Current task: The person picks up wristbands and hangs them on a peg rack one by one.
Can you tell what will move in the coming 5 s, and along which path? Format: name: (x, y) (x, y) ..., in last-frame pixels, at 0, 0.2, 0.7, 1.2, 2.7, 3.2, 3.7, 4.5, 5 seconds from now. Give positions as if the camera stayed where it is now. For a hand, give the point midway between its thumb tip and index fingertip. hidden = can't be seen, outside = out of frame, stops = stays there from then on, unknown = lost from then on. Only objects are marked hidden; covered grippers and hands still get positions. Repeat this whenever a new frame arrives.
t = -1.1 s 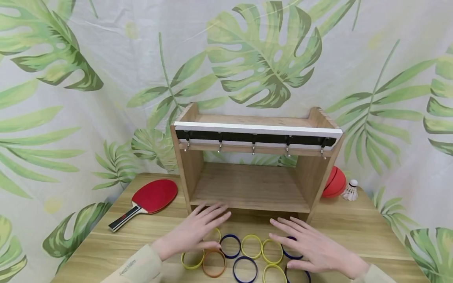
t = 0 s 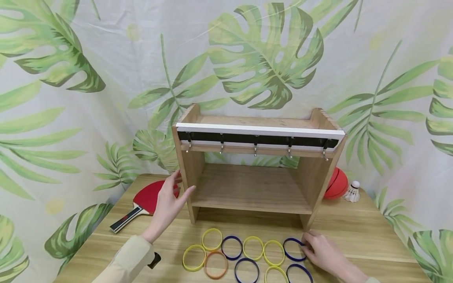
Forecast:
blue wristband: (295, 249) (295, 248) (295, 240) (272, 225) (191, 159) stops
right hand: (293, 245) (294, 242) (291, 228) (265, 214) (181, 149) (182, 150) (212, 180) (284, 260) (286, 260)

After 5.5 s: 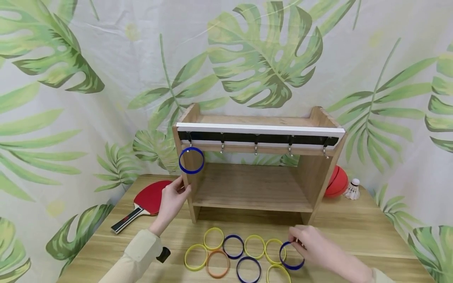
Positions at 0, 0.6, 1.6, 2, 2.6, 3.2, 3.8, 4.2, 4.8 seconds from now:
blue wristband: (292, 255) (250, 191) (225, 159) stops
yellow wristband: (275, 252) (275, 252) (275, 252) (275, 252) (275, 252) (275, 252) (277, 250) (276, 240) (268, 189)
right hand: (282, 241) (243, 184) (216, 151) (223, 159) (265, 226) (271, 240) (273, 236) (270, 225) (262, 181)

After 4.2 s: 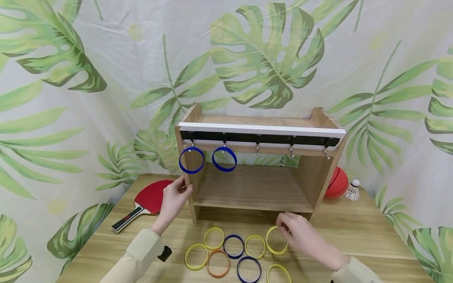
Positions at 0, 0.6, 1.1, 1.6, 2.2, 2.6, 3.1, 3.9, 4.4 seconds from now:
yellow wristband: (277, 240) (269, 189) (259, 161) stops
yellow wristband: (279, 276) (279, 276) (279, 276) (279, 276) (279, 276) (280, 276) (280, 275) (292, 193) (291, 165)
right hand: (271, 224) (263, 181) (252, 152) (253, 155) (268, 240) (270, 265) (271, 259) (288, 186) (289, 156)

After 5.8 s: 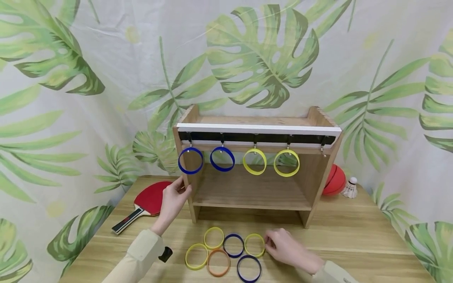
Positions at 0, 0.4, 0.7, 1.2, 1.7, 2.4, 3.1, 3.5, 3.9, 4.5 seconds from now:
yellow wristband: (255, 245) (255, 246) (255, 246) (271, 244) (298, 199) (322, 165) stops
right hand: (257, 242) (256, 237) (256, 237) (264, 229) (296, 190) (320, 155) (298, 191) (252, 248) (246, 257) (243, 251)

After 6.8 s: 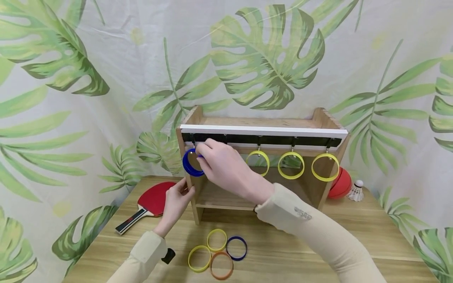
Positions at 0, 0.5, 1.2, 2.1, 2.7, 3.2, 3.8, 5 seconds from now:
blue wristband: (236, 248) (236, 248) (237, 248) (243, 228) (223, 160) stops
right hand: (191, 158) (227, 227) (238, 243) (238, 216) (220, 152) (220, 153) (225, 204) (224, 253)

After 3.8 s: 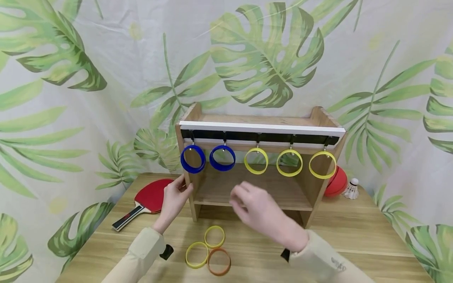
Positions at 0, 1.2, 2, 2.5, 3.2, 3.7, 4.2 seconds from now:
orange wristband: (219, 262) (220, 262) (244, 226) (255, 164) (257, 161) stops
right hand: (223, 201) (221, 250) (239, 212) (252, 156) (253, 152) (241, 183) (220, 234)

